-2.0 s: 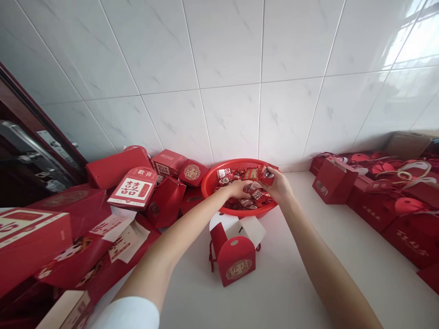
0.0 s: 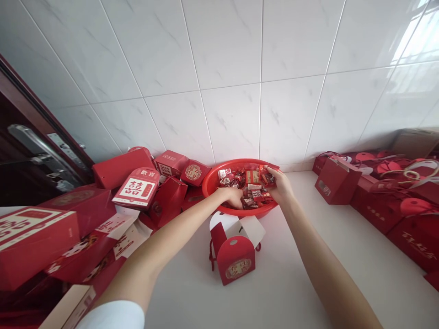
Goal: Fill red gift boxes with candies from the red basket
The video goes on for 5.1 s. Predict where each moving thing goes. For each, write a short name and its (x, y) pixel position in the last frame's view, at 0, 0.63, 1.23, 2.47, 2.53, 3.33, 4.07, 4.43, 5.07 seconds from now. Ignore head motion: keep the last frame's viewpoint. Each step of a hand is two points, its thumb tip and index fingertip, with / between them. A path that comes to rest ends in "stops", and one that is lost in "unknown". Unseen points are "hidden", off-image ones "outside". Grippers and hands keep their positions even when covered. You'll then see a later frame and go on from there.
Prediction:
left hand: (240, 214)/(239, 210) (242, 205)/(245, 205) (242, 214)/(246, 207) (245, 212)/(255, 207) (244, 212)/(255, 208) (247, 185)/(251, 186) (233, 207)/(235, 207) (234, 209)/(240, 207) (226, 213)/(227, 214)

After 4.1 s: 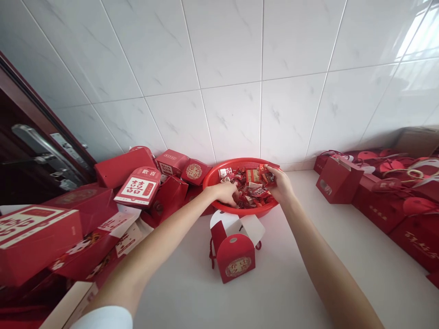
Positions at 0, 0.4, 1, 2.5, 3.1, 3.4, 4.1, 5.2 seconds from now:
handful of red wrapped candies: (269, 177) (269, 178) (268, 178) (269, 178) (268, 178) (269, 178) (265, 179) (253, 184)
red and white wrapped candies: hidden hidden hidden (241, 196) (243, 190) (241, 187) (248, 172) (233, 176)
left hand: (234, 207)/(235, 206) (235, 208)/(241, 206) (226, 213)/(228, 213) (237, 206)/(238, 201) (239, 192)/(239, 189) (242, 194)/(244, 187) (251, 180)/(249, 169) (234, 181)/(236, 169)
right hand: (264, 166)/(267, 166) (265, 167)/(267, 165) (264, 166)/(266, 165) (264, 166)/(267, 166) (264, 166)/(267, 166) (264, 166)/(267, 166) (260, 167)/(262, 167) (245, 178)/(247, 176)

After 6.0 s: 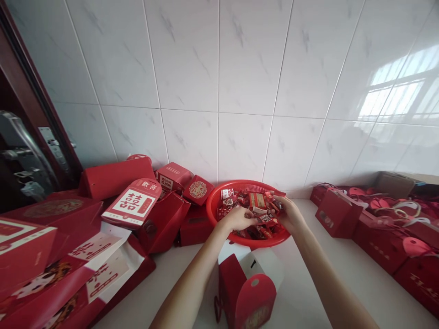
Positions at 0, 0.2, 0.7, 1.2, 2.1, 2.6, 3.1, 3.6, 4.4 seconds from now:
handful of red wrapped candies: (276, 207) (277, 206) (277, 206) (276, 207) (275, 208) (275, 207) (272, 206) (275, 213) (264, 240)
red and white wrapped candies: (252, 214) (248, 210) (240, 204) (233, 198) (236, 203) (242, 205) (246, 200) (244, 214) (240, 255)
left hand: (257, 223)/(255, 221) (238, 205)/(241, 203) (231, 217)/(232, 206) (238, 210)/(234, 204) (241, 199)/(242, 194) (251, 219)/(246, 213) (255, 209)/(253, 199) (258, 225)/(251, 199) (230, 279)/(232, 272)
right hand: (271, 196)/(273, 193) (271, 199)/(274, 194) (270, 200)/(275, 198) (271, 200)/(278, 200) (270, 200)/(275, 198) (270, 200)/(273, 197) (265, 205)/(263, 203) (269, 214)/(265, 209) (260, 245)/(252, 243)

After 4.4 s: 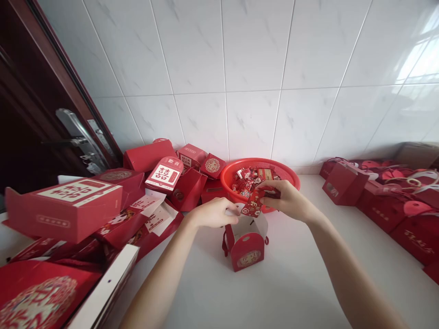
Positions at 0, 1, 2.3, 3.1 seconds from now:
small red gift box with gold round emblem: (246, 244) (261, 236) (259, 231) (259, 229)
handful of red wrapped candies: (264, 196) (256, 225) hidden hidden
left hand: (239, 223)/(241, 221) (246, 236)/(257, 212) (243, 230)/(252, 217) (245, 230)/(253, 210)
right hand: (261, 199)/(255, 198) (266, 230)/(256, 233) (251, 210)/(245, 213) (257, 205)/(263, 203)

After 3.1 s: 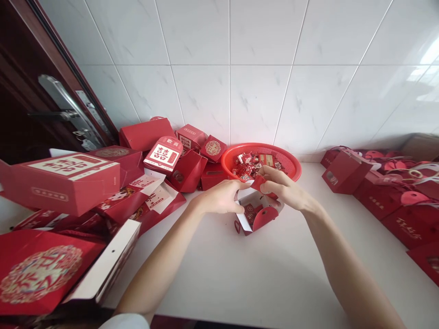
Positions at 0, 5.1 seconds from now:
small red gift box with gold round emblem: (257, 211) (246, 229)
left hand: (244, 211)/(253, 193) (239, 218)/(241, 205)
right hand: (258, 188)/(264, 186) (246, 214)/(246, 222)

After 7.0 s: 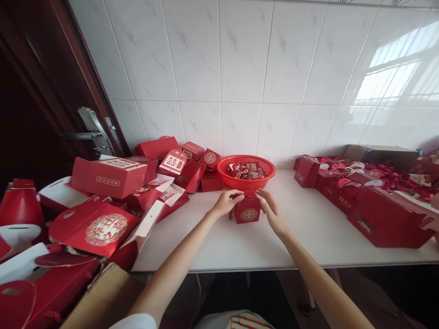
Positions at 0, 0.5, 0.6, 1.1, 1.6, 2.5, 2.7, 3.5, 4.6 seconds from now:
small red gift box with gold round emblem: (246, 208) (247, 209) (248, 209) (249, 209) (257, 198) (262, 201) (263, 200) (309, 189) hidden
left hand: (245, 195)/(245, 195) (245, 199)/(246, 195) (245, 199)/(247, 195) (240, 200)/(242, 186) (240, 165)/(241, 161) (266, 192)/(262, 180) (263, 197)/(259, 195) (268, 217)/(252, 217) (276, 276)/(262, 269)
right hand: (258, 198)/(255, 190) (250, 195)/(251, 196) (254, 192)/(254, 199) (264, 188)/(270, 192) (270, 171)/(272, 173) (261, 174)/(265, 176) (261, 180)/(265, 182) (310, 170)/(314, 171) unknown

